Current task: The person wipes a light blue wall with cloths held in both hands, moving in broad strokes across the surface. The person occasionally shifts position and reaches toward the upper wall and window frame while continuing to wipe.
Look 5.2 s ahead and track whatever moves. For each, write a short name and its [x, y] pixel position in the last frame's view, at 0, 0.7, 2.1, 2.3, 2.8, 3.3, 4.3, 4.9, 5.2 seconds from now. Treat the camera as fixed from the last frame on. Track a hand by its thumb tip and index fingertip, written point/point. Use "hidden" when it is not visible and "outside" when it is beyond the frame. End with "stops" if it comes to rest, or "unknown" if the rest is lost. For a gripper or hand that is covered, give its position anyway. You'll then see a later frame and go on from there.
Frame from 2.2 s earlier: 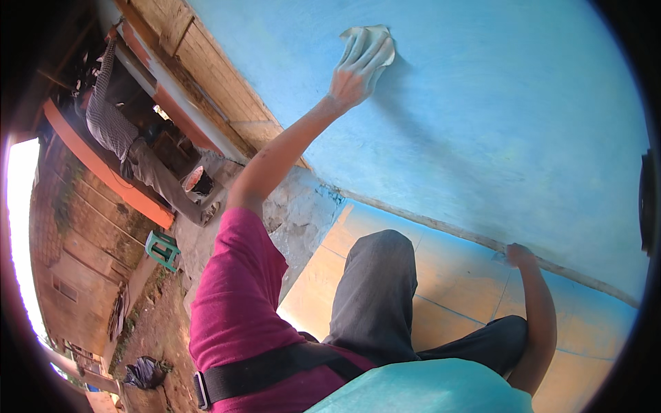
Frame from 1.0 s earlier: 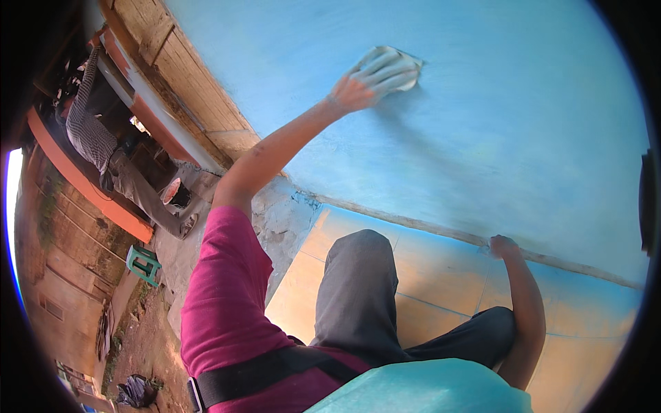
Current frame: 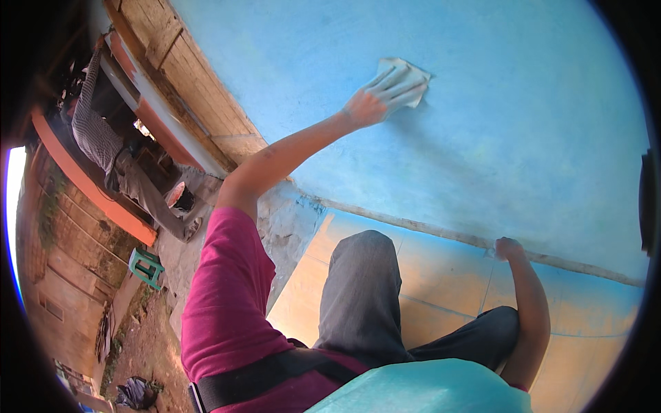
flat sandpaper sheet: [405, 81] [382, 204] [431, 224] [428, 208] [428, 217] [435, 222] [430, 207] [438, 223] [433, 220]
crumpled folded sandpaper piece: [491, 251] [416, 173] [454, 185] [452, 205] [439, 203] [444, 193] [455, 223] [451, 188] [446, 193]
left hand: [392, 96]/[421, 86] [375, 191]/[388, 197] [427, 212]/[439, 214] [418, 197]/[434, 200] [423, 208]/[437, 211] [428, 209]/[442, 209] [425, 206]/[431, 204] [430, 206]/[441, 209] [424, 207]/[435, 210]
right hand: [490, 253]/[499, 252] [429, 195]/[416, 180] [455, 205]/[451, 190] [452, 215]/[447, 201] [452, 220]/[439, 206] [455, 222]/[444, 206] [459, 217]/[451, 220] [459, 209]/[447, 197] [456, 217]/[442, 197]

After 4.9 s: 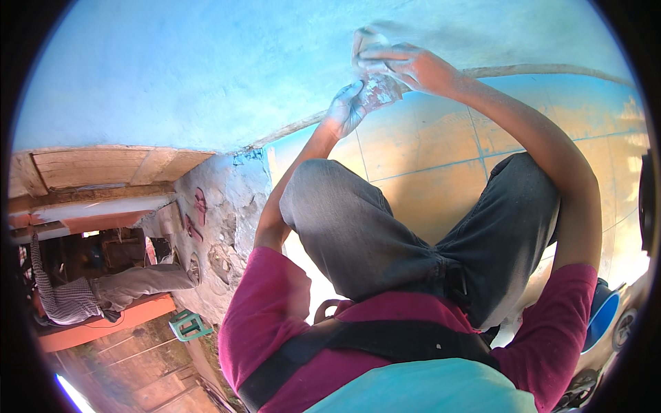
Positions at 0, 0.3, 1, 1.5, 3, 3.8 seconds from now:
flat sandpaper sheet: [380, 92] [372, 92] [291, 151] [329, 142] [331, 58] hidden
crumpled folded sandpaper piece: [370, 49] [367, 56] outside outside outside hidden
left hand: [359, 80]/[374, 76] [354, 85]/[367, 80] [295, 143]/[307, 147] [333, 150]/[341, 155] [324, 91]/[329, 77] unknown
right hand: [394, 66]/[372, 60] [396, 75]/[365, 64] outside outside outside unknown

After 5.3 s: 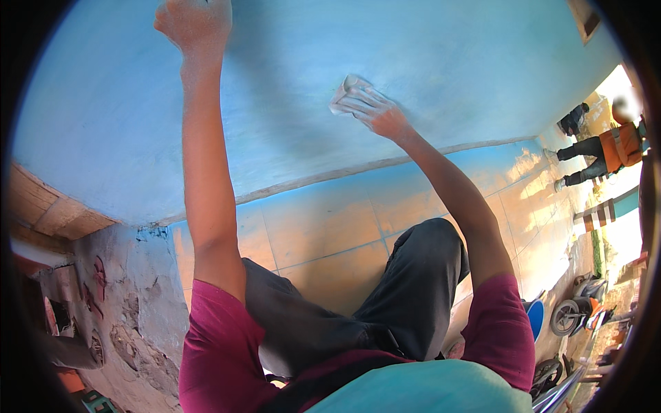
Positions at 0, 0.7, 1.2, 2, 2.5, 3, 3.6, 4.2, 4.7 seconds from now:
crumpled folded sandpaper piece: [352, 94] [460, 52] [478, 53] [439, 66] [446, 72] [462, 60] [477, 45] [449, 72] [442, 85]
right hand: [362, 104]/[349, 98] [438, 61]/[445, 43] [454, 52]/[471, 39] [408, 68]/[439, 49] [416, 69]/[448, 53] [430, 58]/[462, 42] [437, 42]/[470, 31] [417, 70]/[449, 53] [410, 82]/[442, 64]

